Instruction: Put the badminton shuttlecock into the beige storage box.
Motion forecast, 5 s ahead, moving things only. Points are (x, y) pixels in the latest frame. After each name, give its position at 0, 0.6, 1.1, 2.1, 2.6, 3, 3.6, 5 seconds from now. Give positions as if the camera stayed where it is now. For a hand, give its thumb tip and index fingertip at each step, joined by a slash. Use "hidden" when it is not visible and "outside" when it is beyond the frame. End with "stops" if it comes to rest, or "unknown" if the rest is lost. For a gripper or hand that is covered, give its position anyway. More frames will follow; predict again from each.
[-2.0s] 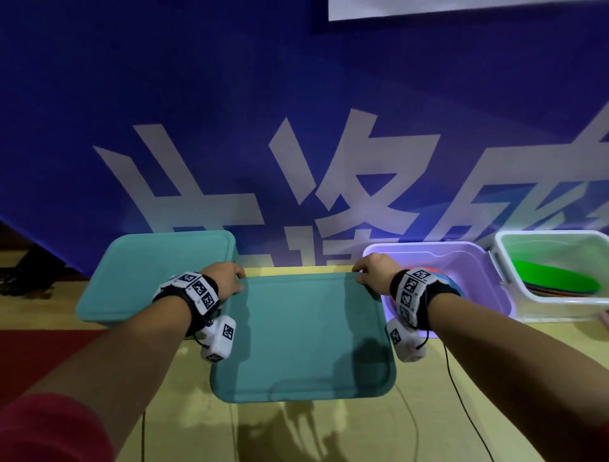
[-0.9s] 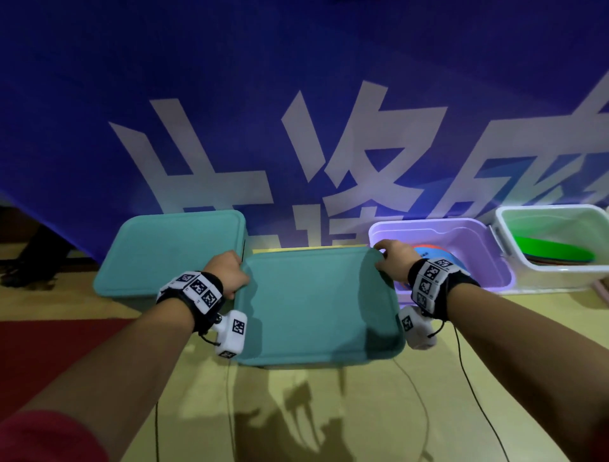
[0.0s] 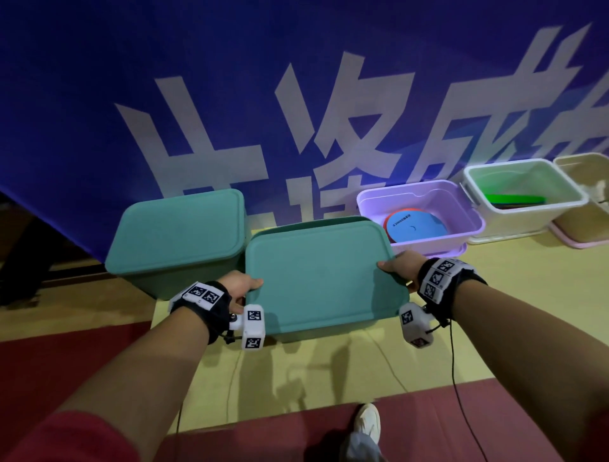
green box lid: (324, 276) (326, 283) (322, 281) (320, 281) (322, 280) (322, 263) (310, 227) (303, 212)
green storage box: (324, 332) (324, 332) (324, 332) (324, 332) (329, 331) (325, 317) (313, 282) (315, 259)
left hand: (261, 285)/(256, 291) (254, 303)/(256, 298) (253, 300)/(248, 285) (287, 292)/(277, 257) (303, 341)/(294, 290) (298, 317)/(294, 276) (290, 270)/(287, 243) (404, 238)/(402, 233)
right hand: (373, 265)/(385, 273) (392, 282)/(391, 268) (393, 280)/(386, 257) (355, 283)/(353, 242) (364, 331)/(362, 278) (358, 307)/(357, 261) (343, 261)/(342, 225) (462, 238)/(450, 237)

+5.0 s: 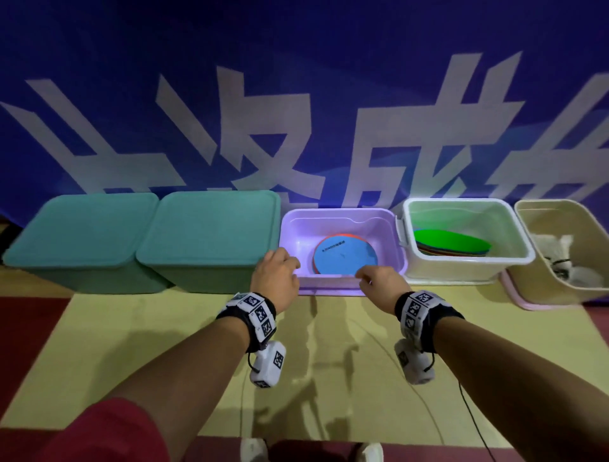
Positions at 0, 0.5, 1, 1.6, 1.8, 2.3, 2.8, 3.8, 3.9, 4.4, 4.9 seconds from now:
purple storage box: (343, 248) (343, 248) (343, 248) (347, 318) (352, 344) (351, 368) (353, 352) (346, 327) (347, 332) (344, 367) (342, 432)
purple lid with handle: (331, 292) (331, 292) (343, 296) (346, 370) (350, 397) (345, 403) (345, 403) (348, 366) (349, 370) (355, 396) (347, 394)
left hand: (292, 274)/(296, 267) (306, 318)/(302, 292) (304, 325)/(305, 297) (296, 389)/(302, 367) (292, 408)/(297, 391) (278, 373)/(281, 371) (281, 359)/(288, 345) (281, 332)/(285, 323) (281, 333)/(286, 323) (272, 351)/(279, 343) (271, 361)/(270, 364)
right hand: (365, 282)/(357, 278) (391, 307)/(386, 288) (392, 315)/(386, 296) (406, 385)/(398, 363) (412, 409)/(403, 388) (434, 373)/(422, 376) (427, 379)/(420, 363) (423, 379)/(414, 360) (428, 384)/(414, 363) (449, 406)/(440, 406) (449, 400)/(439, 409)

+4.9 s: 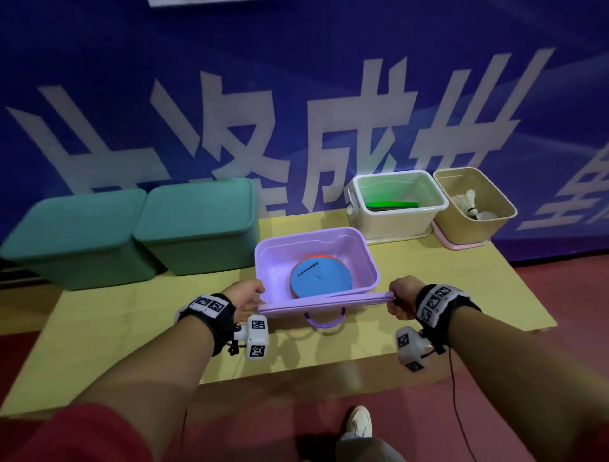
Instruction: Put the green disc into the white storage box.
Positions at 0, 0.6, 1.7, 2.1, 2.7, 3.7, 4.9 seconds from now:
purple storage box: (316, 267) (316, 267) (316, 267) (316, 267) (316, 267) (331, 248) (311, 237)
purple lid with handle: (325, 305) (330, 294) (315, 267) (315, 267) (315, 264) (312, 240) (306, 213)
left hand: (264, 291)/(263, 295) (273, 292)/(269, 291) (263, 271)/(255, 258) (264, 271)/(255, 258) (286, 291)/(270, 270) (296, 267)/(288, 243) (288, 236)/(288, 220)
right hand: (398, 295)/(392, 301) (394, 254)/(394, 272) (363, 255)/(365, 244) (363, 258)/(364, 242) (320, 273)/(315, 246) (341, 265)/(331, 237) (341, 230)/(332, 214)

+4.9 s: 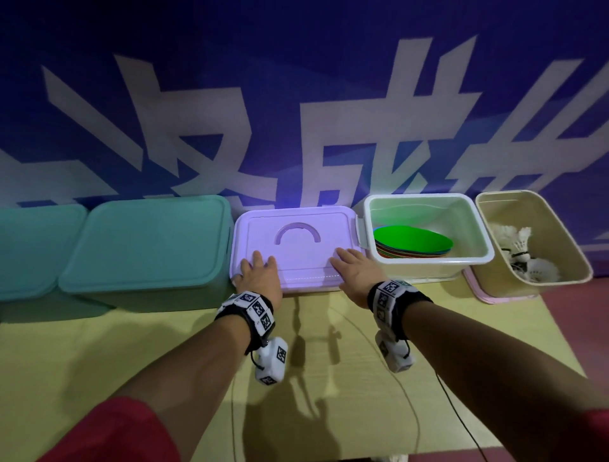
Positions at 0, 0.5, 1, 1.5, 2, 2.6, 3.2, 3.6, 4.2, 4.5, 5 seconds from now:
white storage box: (423, 235) (423, 235) (423, 235) (426, 249) (447, 313) (478, 393) (507, 429) (511, 427) (502, 363) (516, 356) (526, 351)
white lid with handle: (428, 280) (428, 280) (428, 280) (409, 296) (417, 351) (414, 394) (403, 377) (403, 377) (403, 377) (403, 377) (398, 373)
left hand: (268, 286)/(271, 260) (381, 304)/(387, 291) (399, 312)/(387, 282) (397, 322)/(386, 299) (405, 384)/(396, 358) (403, 460)/(398, 429) (410, 423)/(396, 413) (417, 419)/(392, 403) (404, 365)/(383, 350) (407, 360)/(394, 352) (404, 362)/(393, 351)
right hand: (341, 281)/(331, 255) (437, 302)/(432, 287) (462, 301)/(454, 270) (474, 313)/(458, 291) (500, 372)/(478, 352) (538, 455)/(515, 432) (553, 422)/(546, 412) (557, 422)/(554, 410) (546, 336)/(530, 344) (526, 367)/(527, 375) (496, 391)/(498, 384)

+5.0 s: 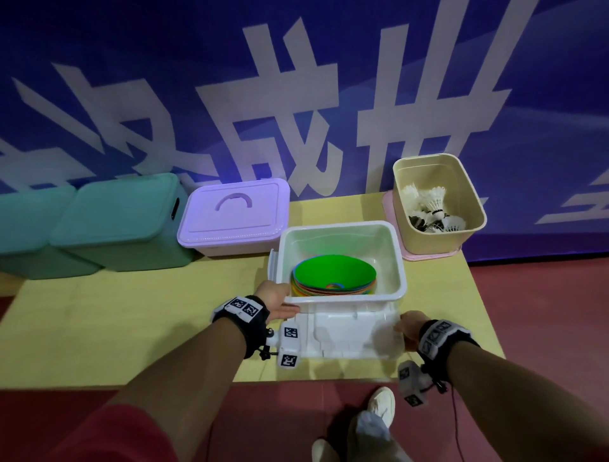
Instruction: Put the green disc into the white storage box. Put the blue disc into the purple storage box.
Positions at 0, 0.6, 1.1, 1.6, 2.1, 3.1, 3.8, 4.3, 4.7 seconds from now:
white storage box: (339, 264) (340, 286) (327, 323) (315, 353) (315, 353) (315, 353) (315, 353) (315, 353) (317, 359)
white lid with handle: (343, 331) (359, 334) (358, 345) (348, 313) (337, 292) (341, 286) stops
left hand: (289, 294)/(286, 288) (287, 294)/(292, 303) (284, 322)/(281, 329) (258, 366)/(272, 345) (265, 304)/(264, 309) (280, 291)/(281, 293) (286, 290)/(274, 303) (283, 292)/(276, 298) (285, 304)/(283, 283)
right hand: (395, 332)/(395, 325) (434, 343)/(424, 326) (437, 368)/(433, 367) (424, 342)/(423, 360) (409, 324)/(395, 309) (396, 281)/(396, 274) (383, 294)/(394, 261) (380, 296)/(394, 261) (378, 302)/(376, 275)

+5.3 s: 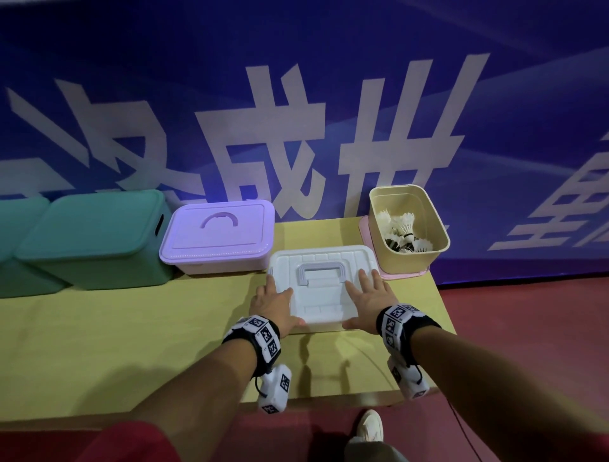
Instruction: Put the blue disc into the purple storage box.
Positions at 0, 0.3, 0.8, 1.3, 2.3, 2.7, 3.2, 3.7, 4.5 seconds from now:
white storage box: (324, 328) (332, 287) (321, 254) (318, 245) (314, 252) stops
white lid with handle: (323, 285) (324, 257) (321, 231) (320, 218) stops
beige storage box: (406, 229) (406, 229) (406, 229) (406, 229) (406, 229) (406, 229) (402, 223) (406, 230) (406, 268)
pink lid: (388, 275) (388, 275) (388, 275) (388, 275) (388, 275) (388, 275) (432, 248) (438, 255) (579, 264)
left hand: (304, 319)/(290, 290) (308, 287)/(293, 260) (305, 253)/(293, 232) (302, 238)/(293, 219) (356, 237)/(352, 243) (388, 244)/(384, 255) (388, 246)/(379, 251) (385, 254)/(389, 256) (378, 296)/(375, 297)
right hand: (344, 323)/(348, 279) (343, 289)/(348, 251) (339, 259)/(343, 225) (336, 245)/(340, 213) (436, 218)/(431, 199) (448, 246)/(446, 235) (427, 266)/(424, 266) (433, 275)/(426, 275) (482, 297)/(482, 296)

